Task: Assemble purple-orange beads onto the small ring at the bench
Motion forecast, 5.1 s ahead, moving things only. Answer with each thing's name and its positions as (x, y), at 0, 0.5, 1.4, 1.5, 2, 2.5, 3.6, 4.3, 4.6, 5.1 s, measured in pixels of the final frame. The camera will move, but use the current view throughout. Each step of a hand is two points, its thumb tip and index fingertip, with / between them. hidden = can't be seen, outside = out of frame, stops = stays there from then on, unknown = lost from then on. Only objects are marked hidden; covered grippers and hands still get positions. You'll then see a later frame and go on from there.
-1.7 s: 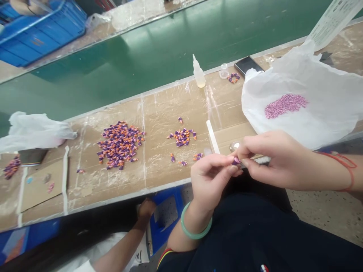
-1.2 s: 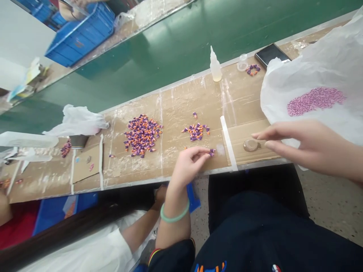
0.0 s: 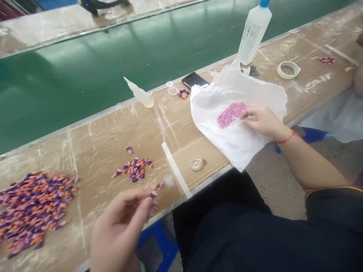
purple-orange bead: (154, 195) (191, 198) (222, 177) (222, 180) (216, 176) (215, 175) (214, 179) (184, 184) stops
left hand: (153, 198)/(149, 200) (188, 200)/(190, 203) (222, 172)/(225, 174) (222, 173)/(225, 176) (216, 165)/(217, 174) (216, 165)/(218, 174) (211, 173)/(214, 184) (184, 187)/(183, 183) (186, 189)/(186, 188) (185, 190)/(185, 188)
right hand: (243, 121)/(242, 122) (236, 119)/(239, 122) (225, 165)/(228, 171) (225, 167)/(227, 168) (221, 170)/(226, 175) (218, 167)/(222, 174) (220, 173)/(223, 180) (204, 163)/(214, 164) (202, 162)/(210, 162) (199, 161)/(206, 165)

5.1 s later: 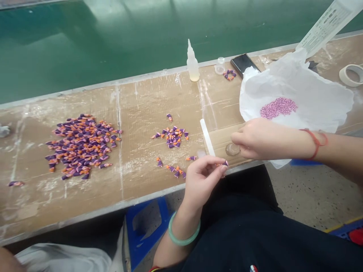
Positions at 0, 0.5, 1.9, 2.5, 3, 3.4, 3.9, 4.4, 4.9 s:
purple-orange bead: (225, 162) (235, 166) (243, 170) (242, 173) (243, 171) (245, 172) (240, 172) hidden hidden
left hand: (229, 166)/(226, 164) (235, 176)/(232, 167) (239, 177)/(241, 173) (244, 180)/(240, 173) (243, 177)/(245, 174) (245, 178)/(247, 175) (241, 178)/(238, 171) (167, 152)/(169, 151) (169, 145)/(171, 148)
right hand: (241, 144)/(249, 149) (247, 163)/(250, 170) (250, 174)/(253, 180) (248, 173)/(261, 178) (250, 175)/(256, 178) (249, 174)/(257, 179) (261, 157)/(255, 163) (282, 146)/(290, 158) (294, 122)/(291, 127)

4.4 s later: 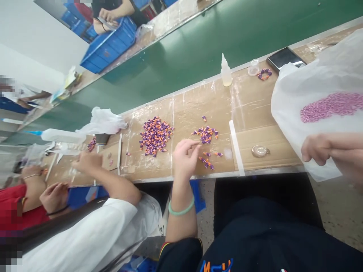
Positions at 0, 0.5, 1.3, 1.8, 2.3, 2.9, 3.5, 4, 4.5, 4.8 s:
purple-orange bead: hidden (203, 139) (230, 159) (286, 174) (290, 177) (290, 175) (282, 164) (286, 168) (285, 168) (282, 172)
left hand: (200, 145)/(202, 145) (202, 140)/(204, 143) (231, 161)/(227, 160) (291, 167)/(273, 177) (295, 167)/(298, 163) (295, 163)/(291, 165) (289, 153)/(277, 164) (280, 160)/(285, 168) (280, 158)/(279, 165) (287, 162)/(278, 172)
right hand: (319, 152)/(332, 168) (352, 123)/(348, 130) (318, 120)/(320, 125) (323, 150)/(332, 157) (308, 163)/(312, 173) (309, 160)/(308, 171) (297, 163)/(285, 167) (296, 166)/(295, 172) (294, 160)/(296, 172) (293, 168)/(297, 174)

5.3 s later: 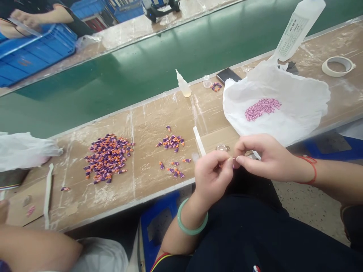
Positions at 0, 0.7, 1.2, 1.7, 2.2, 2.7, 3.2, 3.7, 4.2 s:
purple-orange bead: (234, 162) (217, 162) (210, 167) (209, 166) (204, 165) (209, 166) (211, 168) (210, 170) (175, 165)
left hand: (231, 160)/(235, 168) (217, 156)/(217, 160) (212, 167)/(211, 167) (211, 167)/(210, 166) (206, 171)/(201, 166) (211, 173)/(207, 166) (212, 174)/(207, 170) (212, 176)/(206, 173) (178, 167)/(177, 168)
right hand: (238, 159)/(241, 165) (234, 153)/(239, 158) (228, 145)/(233, 147) (226, 144)/(232, 146) (215, 162)/(221, 166) (214, 167)/(220, 172) (214, 169)/(218, 174) (213, 171)/(214, 177) (229, 153)/(224, 152)

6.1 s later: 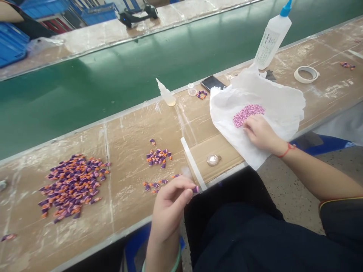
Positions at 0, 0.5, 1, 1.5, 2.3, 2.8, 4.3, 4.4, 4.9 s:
purple-orange bead: (195, 190) (234, 169) (233, 175) (233, 177) (196, 179) (197, 182) (206, 193) stops
left hand: (192, 191)/(194, 190) (236, 166)/(239, 169) (232, 169)/(233, 177) (230, 174)/(232, 182) (197, 181)/(195, 181) (200, 185)/(199, 184) (209, 202)/(204, 196) stops
right hand: (245, 129)/(247, 133) (242, 160)/(244, 168) (239, 165)/(242, 172) (239, 173)/(243, 180) (221, 160)/(228, 161) (218, 157)/(224, 159) (213, 191)/(217, 199) (213, 192)/(217, 200) (215, 189)/(219, 198)

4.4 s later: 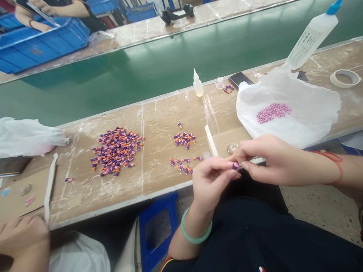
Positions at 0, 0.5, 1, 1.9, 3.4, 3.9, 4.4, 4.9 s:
purple-orange bead: (235, 165) (235, 165) (179, 165) hidden hidden hidden hidden hidden
purple-orange bead: hidden hidden hidden (177, 143) (210, 160) (215, 157) (261, 147) (262, 148)
left hand: (238, 172)/(232, 168) (238, 171)/(231, 168) (181, 167)/(180, 167) (175, 145)/(177, 147) (210, 156)/(207, 162) (215, 152)/(212, 159) (261, 139)/(260, 145) (261, 140)/(262, 140)
right hand: (242, 166)/(245, 173) (243, 164)/(244, 173) (255, 143)/(246, 140) (291, 118)/(282, 120) (272, 113)/(277, 112) (272, 116)/(278, 109) (271, 129)/(275, 122) (266, 141)/(273, 127)

